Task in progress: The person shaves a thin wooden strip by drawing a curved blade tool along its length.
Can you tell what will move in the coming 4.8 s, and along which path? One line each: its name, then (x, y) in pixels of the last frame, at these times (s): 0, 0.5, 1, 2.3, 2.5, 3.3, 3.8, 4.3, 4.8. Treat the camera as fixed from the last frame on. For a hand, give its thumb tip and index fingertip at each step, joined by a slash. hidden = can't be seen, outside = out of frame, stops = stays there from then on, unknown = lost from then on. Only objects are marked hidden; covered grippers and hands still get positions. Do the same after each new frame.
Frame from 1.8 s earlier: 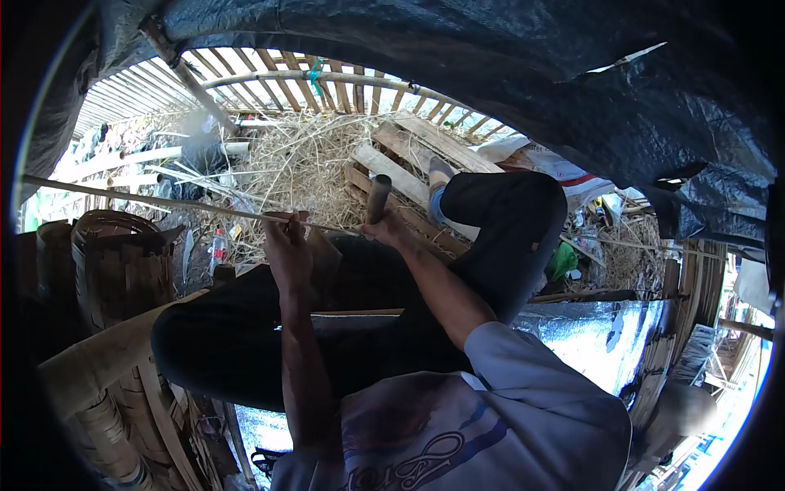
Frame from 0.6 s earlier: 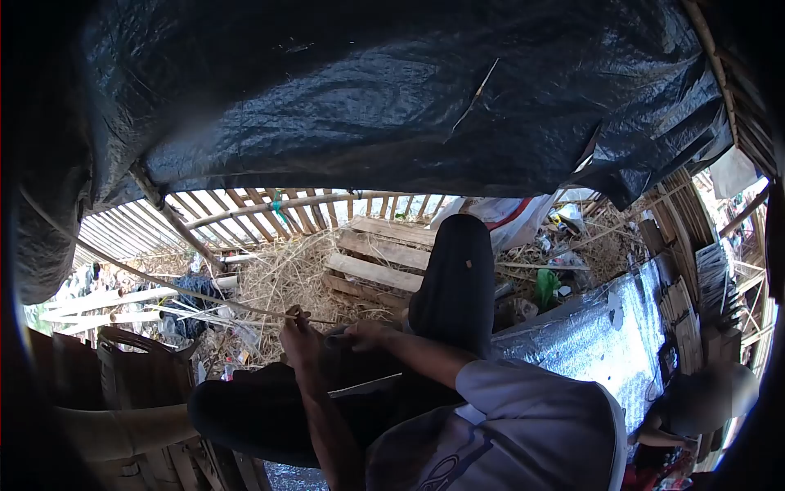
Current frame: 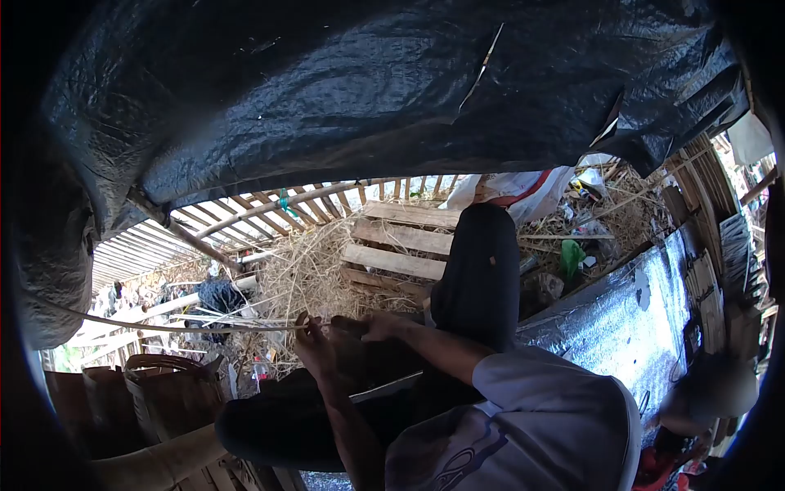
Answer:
thin bamboo strip: (190, 329) (196, 306) (193, 321) (193, 321) (185, 327) (182, 326) (186, 330) (179, 320) (183, 321)
curved knife with wooden handle: (353, 325) (417, 186) (363, 193) (366, 251) (363, 250) (352, 256) (363, 255) stops
right hand: (364, 341)/(361, 332) (459, 163)/(397, 166) (367, 216)/(365, 205) (378, 264)/(376, 250) (377, 264)/(375, 249) (365, 269)/(362, 255) (377, 270)/(372, 254) stops

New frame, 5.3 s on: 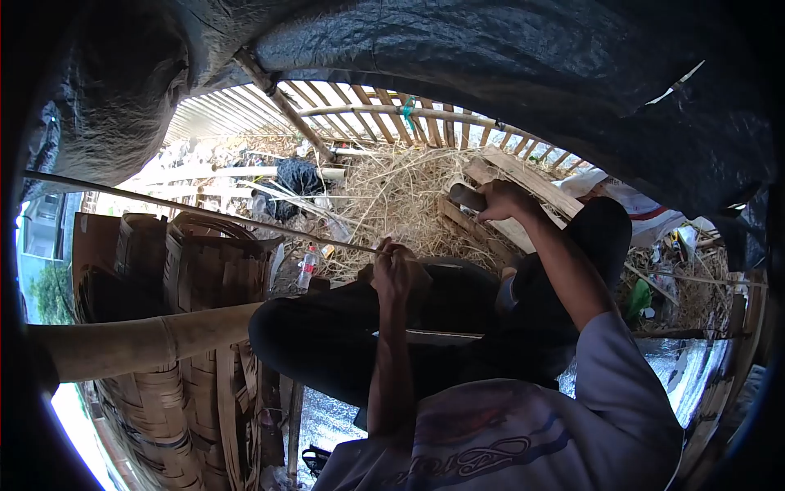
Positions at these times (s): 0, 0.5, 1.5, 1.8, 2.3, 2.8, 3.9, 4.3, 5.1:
thin bamboo strip: (245, 221) (248, 235) (276, 240) (278, 243) (275, 250) (251, 231) (253, 243) (269, 244) (268, 241)
curved knife with wooden handle: (472, 199) (466, 200) (476, 241) (474, 237) (477, 227) (462, 238) (471, 218) (473, 218) (473, 237)
right hand: (480, 224)/(482, 203) (459, 218)/(466, 206) (465, 246)/(473, 248) (462, 246)/(472, 249) (465, 238)/(472, 240) (450, 249)/(461, 245) (458, 233)/(468, 235) (458, 237)/(470, 238) (459, 243)/(472, 241)

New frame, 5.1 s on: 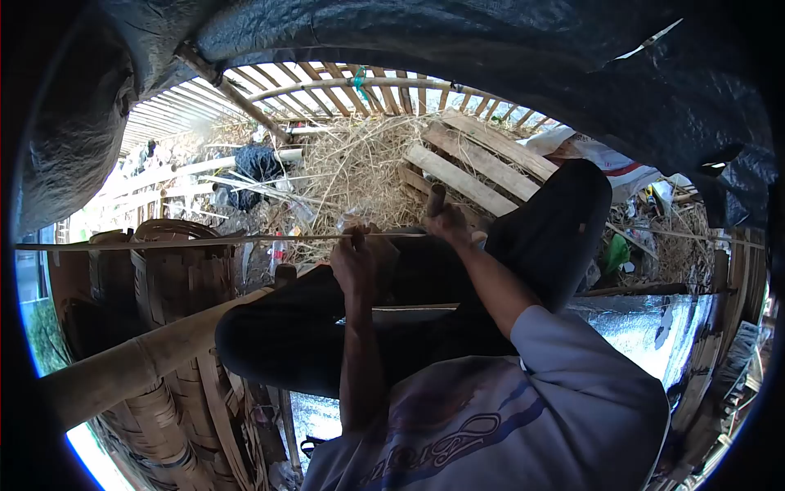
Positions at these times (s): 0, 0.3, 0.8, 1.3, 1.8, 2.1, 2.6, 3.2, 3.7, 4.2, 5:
thin bamboo strip: (221, 241) (224, 239) (221, 247) (223, 239) (227, 241) (217, 235) (210, 221) (201, 219) (200, 200) (208, 205) (224, 222)
curved knife with wooden handle: (435, 205) (434, 205) (433, 186) (435, 203) (428, 192) (419, 196) (420, 198) (424, 199) (428, 196) (418, 181) (424, 205)
left hand: (360, 226)/(362, 227) (357, 224)/(359, 225) (356, 230)/(359, 233) (360, 228)/(359, 231) (356, 228)/(360, 231) (351, 226)/(355, 227) (349, 230)/(353, 228) (347, 233)/(346, 230) (352, 235)/(347, 236) stops
right hand: (422, 212)/(436, 209) (422, 219)/(439, 212) (419, 207)/(433, 204) (423, 216)/(435, 217) (421, 211)/(435, 210) (414, 217)/(425, 213) (417, 220)/(428, 215) (418, 223)/(430, 217) (420, 222)/(430, 218) (406, 207)/(419, 202) (418, 222)/(429, 222)

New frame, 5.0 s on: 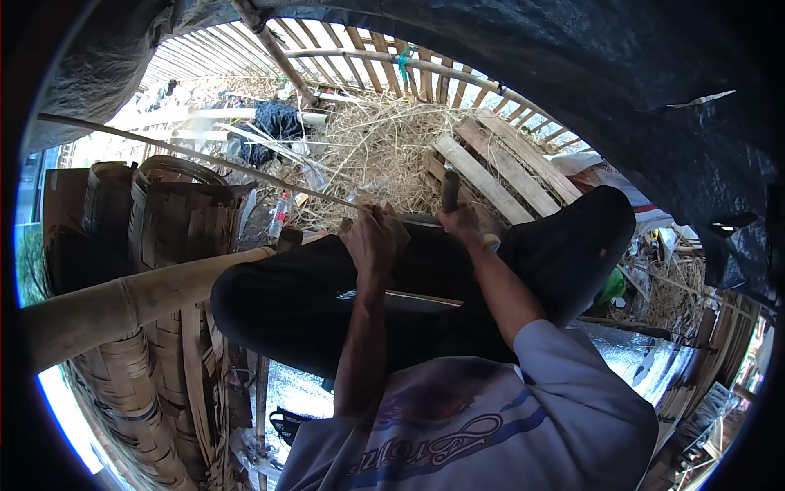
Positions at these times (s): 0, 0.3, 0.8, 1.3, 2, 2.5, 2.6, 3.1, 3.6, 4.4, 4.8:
thin bamboo strip: (243, 169) (248, 174) (247, 175) (249, 177) (256, 188) (263, 158) (253, 168) (232, 219) (235, 204) (245, 210) (257, 184)
curved knife with wooden handle: (449, 196) (462, 174) (464, 174) (442, 200) (465, 165) (461, 180) (459, 181) (442, 188) (455, 194) (461, 179) (463, 179)
left hand: (377, 209)/(372, 212) (378, 209)/(374, 213) (374, 207)/(373, 213) (379, 205)/(375, 212) (393, 213)/(384, 219) (386, 206)/(381, 209) (383, 206)/(378, 209) (373, 225)/(368, 229) (374, 218)/(366, 223) (386, 207)/(376, 215) (385, 208)/(375, 216)
right hand: (440, 212)/(450, 214) (442, 193)/(445, 198) (443, 193)/(447, 202) (438, 212)/(446, 218) (443, 185)/(445, 194) (447, 199)/(454, 207) (447, 201)/(454, 208) (432, 211)/(440, 220) (445, 210)/(452, 219) (443, 197)/(446, 208) (444, 198)/(448, 208)

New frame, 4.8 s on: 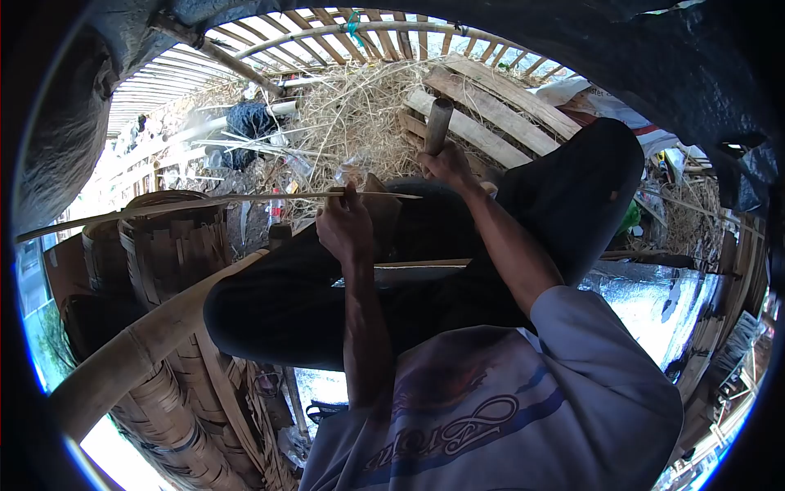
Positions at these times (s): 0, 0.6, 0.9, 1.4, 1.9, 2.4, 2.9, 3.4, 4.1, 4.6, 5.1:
thin bamboo strip: (218, 200) (219, 222) (220, 235) (219, 241) (217, 248) (220, 245) (224, 247) (223, 243) (222, 243) (220, 236) (218, 248)
curved knife with wooden handle: (435, 133) (431, 139) (429, 140) (426, 157) (435, 146) (421, 139) (418, 128) (421, 124) (406, 134) (405, 139) (416, 138)
left hand: (351, 185)/(345, 195) (347, 187)/(341, 197) (341, 193)/(336, 202) (335, 197)/(331, 204) (331, 198)/(328, 209) (331, 199)/(328, 208) (333, 199)/(330, 210) (334, 199)/(331, 206) stops
right hand: (420, 157)/(428, 166) (417, 162)/(425, 172) (408, 162)/(413, 170) (411, 169)/(417, 178) (414, 160)/(418, 177) (403, 158)/(410, 168) (397, 154)/(405, 163) (398, 154)/(403, 164) (390, 165)/(400, 170) (391, 167)/(401, 178) (401, 167)/(408, 176)

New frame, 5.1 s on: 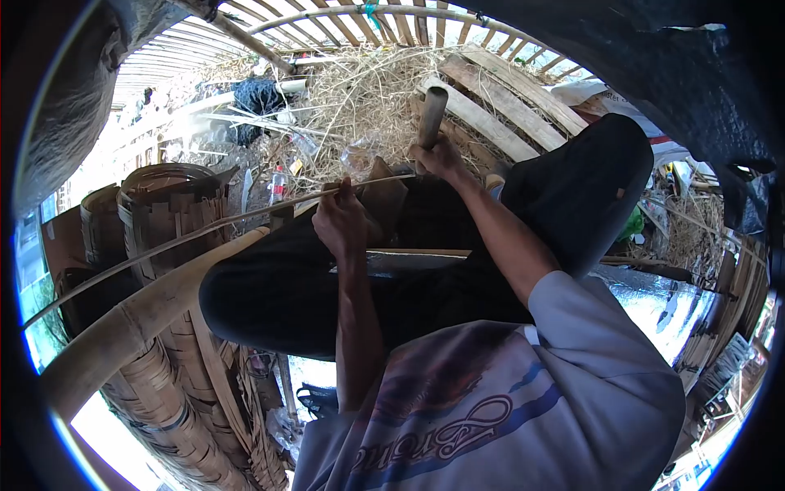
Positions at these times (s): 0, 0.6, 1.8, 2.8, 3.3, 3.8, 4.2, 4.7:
thin bamboo strip: (218, 223) (222, 213) (216, 193) (207, 203) (210, 199) (212, 202) (207, 201) (158, 238)
curved knife with wooden handle: (429, 124) (425, 113) (454, 132) (449, 115) (445, 127) (437, 133) (442, 128) (437, 139)
left hand: (345, 180)/(342, 186) (347, 178)/(342, 186) (356, 169)/(350, 178) (350, 169)/(343, 182) (351, 171)/(344, 183) (357, 169)/(349, 184) (349, 164)/(345, 177) (285, 191)/(283, 203)
right hand: (412, 152)/(418, 162) (402, 140)/(408, 147) (433, 151)/(437, 161) (427, 141)/(431, 154) (420, 150)/(422, 159) (416, 155)/(420, 159) (429, 153)/(437, 155) (422, 160)/(432, 155)

